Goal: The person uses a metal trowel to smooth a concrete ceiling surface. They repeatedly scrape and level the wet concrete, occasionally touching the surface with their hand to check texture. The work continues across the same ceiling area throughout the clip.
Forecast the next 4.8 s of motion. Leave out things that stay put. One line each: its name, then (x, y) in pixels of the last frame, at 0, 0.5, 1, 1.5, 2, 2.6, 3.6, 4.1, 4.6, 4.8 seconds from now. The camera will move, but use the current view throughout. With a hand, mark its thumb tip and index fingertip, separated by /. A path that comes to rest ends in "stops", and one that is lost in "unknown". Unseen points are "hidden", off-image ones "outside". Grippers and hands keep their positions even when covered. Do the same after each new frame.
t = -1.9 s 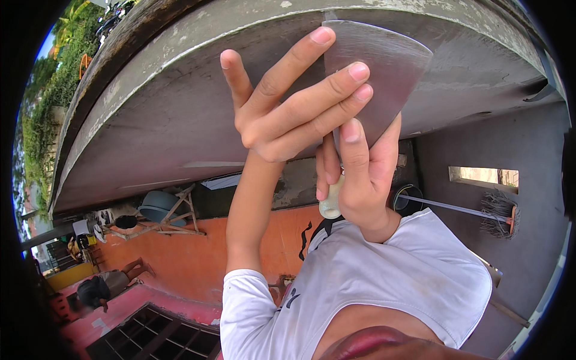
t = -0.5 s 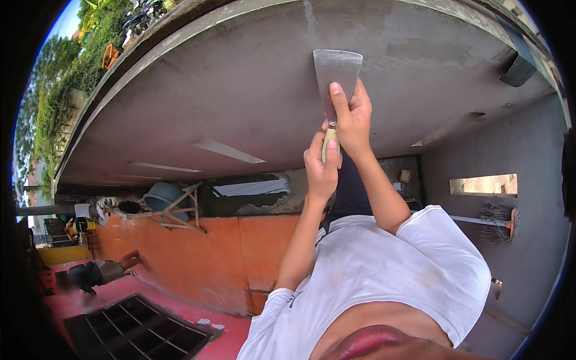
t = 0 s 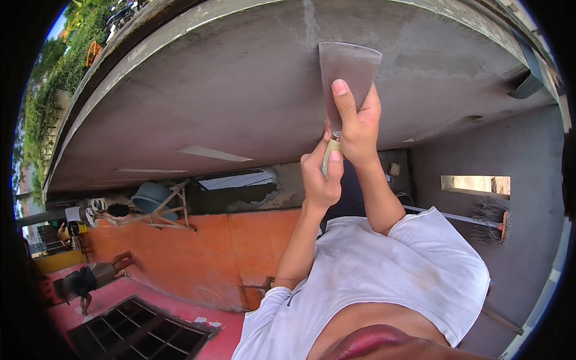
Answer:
metal scraper trowel with cream handle: (343, 103) (346, 115) (349, 110) (342, 103) (340, 108) (338, 93) (333, 94) (336, 87) (336, 101) (338, 85)
left hand: (334, 153)/(337, 134) (341, 161)/(341, 143) (340, 162)/(344, 147) (335, 159)/(342, 143) (329, 162)/(331, 144) (326, 152)/(332, 144) (318, 157)/(325, 153) (314, 147)/(324, 144) (315, 157)/(328, 155) (314, 150)/(328, 144)
right hand: (338, 86)/(331, 80) (343, 94)/(333, 91) (345, 89)/(337, 91) (338, 84)/(327, 87) (337, 90)/(327, 90) (334, 81)/(324, 81) (330, 79)/(322, 78) (333, 68)/(325, 69) (330, 81)/(326, 83) (333, 69)/(327, 71)

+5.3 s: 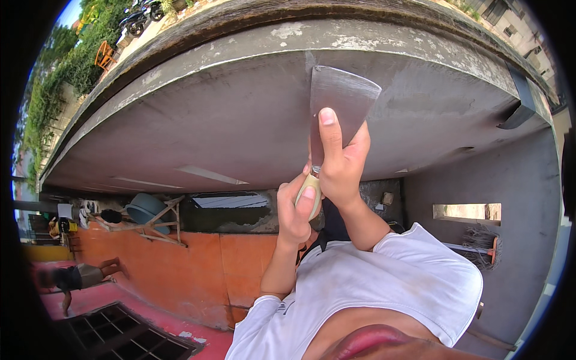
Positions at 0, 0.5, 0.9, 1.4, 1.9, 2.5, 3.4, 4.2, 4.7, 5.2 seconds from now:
metal scraper trowel with cream handle: (331, 132) (333, 117) (336, 128) (338, 122) (335, 124) (329, 124) (328, 122) (336, 117) (345, 211) (263, 235)
left hand: (310, 186)/(322, 181) (311, 181)/(325, 172) (318, 188)/(326, 172) (322, 192)/(322, 161) (317, 187)/(332, 173) (314, 185)/(333, 176) (312, 177)/(334, 172) (321, 163)/(335, 166) (324, 238)/(319, 241) (267, 260)/(280, 258)
right hand: (327, 112)/(322, 110) (330, 98)/(323, 102) (331, 109)/(321, 105) (337, 108)/(324, 100) (333, 99)/(322, 94) (328, 93)/(314, 93) (327, 82)/(314, 85) (346, 80)/(333, 97) (370, 129)/(366, 114) (280, 116)/(255, 97)

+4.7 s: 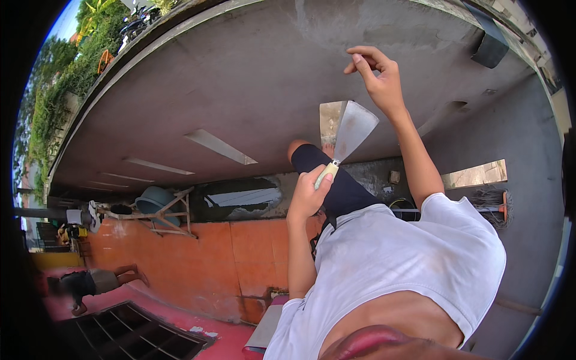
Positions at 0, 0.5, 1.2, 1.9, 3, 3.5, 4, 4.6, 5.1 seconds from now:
metal scraper trowel with cream handle: (347, 145) (271, 179) (260, 196) (270, 196) (342, 80) (334, 80) (329, 75) (325, 79) (321, 57)
left hand: (329, 172)/(325, 180) (274, 204)/(288, 205) (267, 217)/(281, 216) (274, 219)/(292, 215) (344, 114)/(352, 118) (334, 116)/(338, 117) (330, 110)/(335, 110) (322, 116)/(326, 116) (315, 101)/(320, 107)
right hand: (354, 58)/(349, 49) (282, 61)/(261, 42) (305, 77)/(286, 56) (309, 66)/(313, 39) (332, 60)/(325, 71) (324, 60)/(314, 73) (318, 55)/(308, 67) (315, 57)/(301, 70) (312, 37)/(297, 50)

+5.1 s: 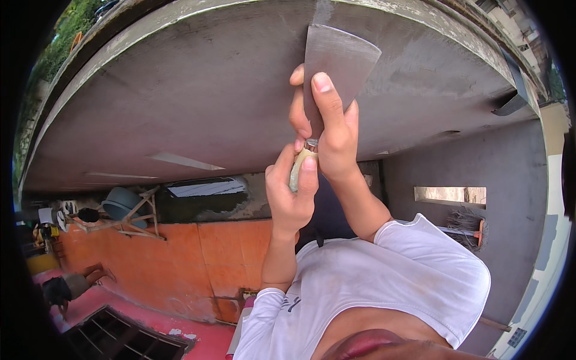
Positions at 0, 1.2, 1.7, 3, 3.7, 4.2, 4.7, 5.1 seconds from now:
metal scraper trowel with cream handle: (326, 101) (324, 97) (332, 88) (398, 122) (390, 117) (391, 116) (391, 111) (397, 102)
left hand: (309, 162)/(312, 161) (305, 156)/(314, 155) (311, 141)/(324, 140) (393, 163)/(389, 132) (380, 164)/(378, 138) (377, 162)/(375, 138) (375, 161)/(373, 136) (380, 159)/(377, 130)
right hand: (324, 76)/(293, 87) (325, 65)/(287, 78) (337, 54)/(295, 62) (374, 90)/(393, 114) (365, 89)/(384, 116) (367, 85)/(384, 112) (370, 79)/(383, 110) (375, 67)/(390, 101)

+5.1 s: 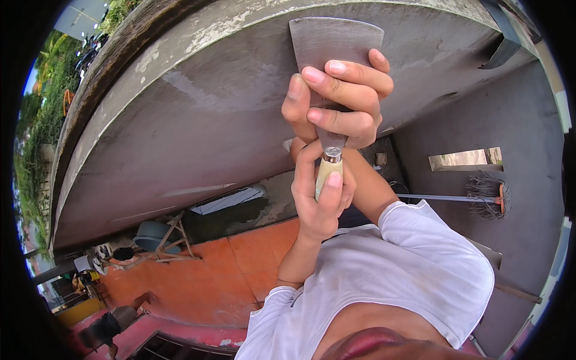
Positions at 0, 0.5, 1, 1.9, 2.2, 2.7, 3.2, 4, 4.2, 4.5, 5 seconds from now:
metal scraper trowel with cream handle: (334, 106) (339, 114) (340, 115) (346, 118) (351, 112) (348, 113) (338, 113) (335, 115) (336, 112) (337, 111) (330, 123)
left hand: (332, 174)/(331, 138) (344, 174)/(339, 141) (350, 169)/(344, 139) (348, 180)/(345, 148) (353, 176)/(355, 143) (350, 180)/(350, 149) (335, 179)/(335, 148) (336, 177)/(336, 151) (335, 178)/(334, 143) (338, 175)/(337, 140) (333, 175)/(333, 145)
right hand: (289, 80)/(314, 115) (298, 90)/(323, 121) (299, 89)/(326, 119) (290, 113)/(335, 127) (291, 97)/(334, 112) (295, 82)/(330, 114) (289, 84)/(320, 118) (287, 82)/(319, 117) (286, 79)/(319, 114) (287, 77)/(322, 110) (285, 93)/(314, 122)

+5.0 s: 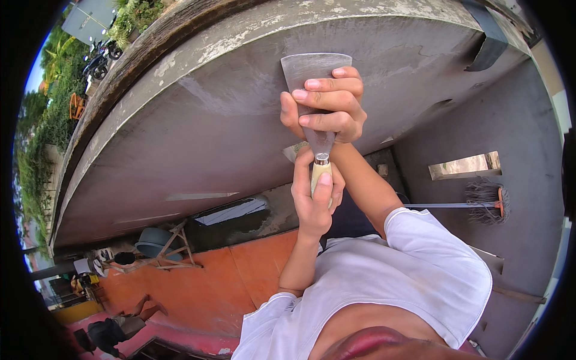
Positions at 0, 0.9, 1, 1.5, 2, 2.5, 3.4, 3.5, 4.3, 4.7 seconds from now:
metal scraper trowel with cream handle: (320, 124) (332, 117) (331, 117) (316, 99) (323, 101) (330, 113) (224, 222) (233, 240) (241, 247) (293, 215)
left hand: (324, 173)/(325, 146) (333, 165)/(336, 133) (333, 164)/(338, 136) (322, 155)/(328, 124) (328, 154)/(332, 127) (338, 164)/(340, 138) (237, 247)/(236, 225) (243, 261)/(241, 243) (257, 261)/(255, 245) (297, 234)/(305, 228)
right hand: (279, 98)/(304, 122) (290, 76)/(318, 106) (290, 75)/(317, 104) (271, 60)/(304, 92) (276, 59)/(308, 92) (286, 76)/(317, 108) (295, 114)/(320, 72) (271, 77)/(323, 22) (277, 167)/(255, 140) (323, 223)/(303, 211)

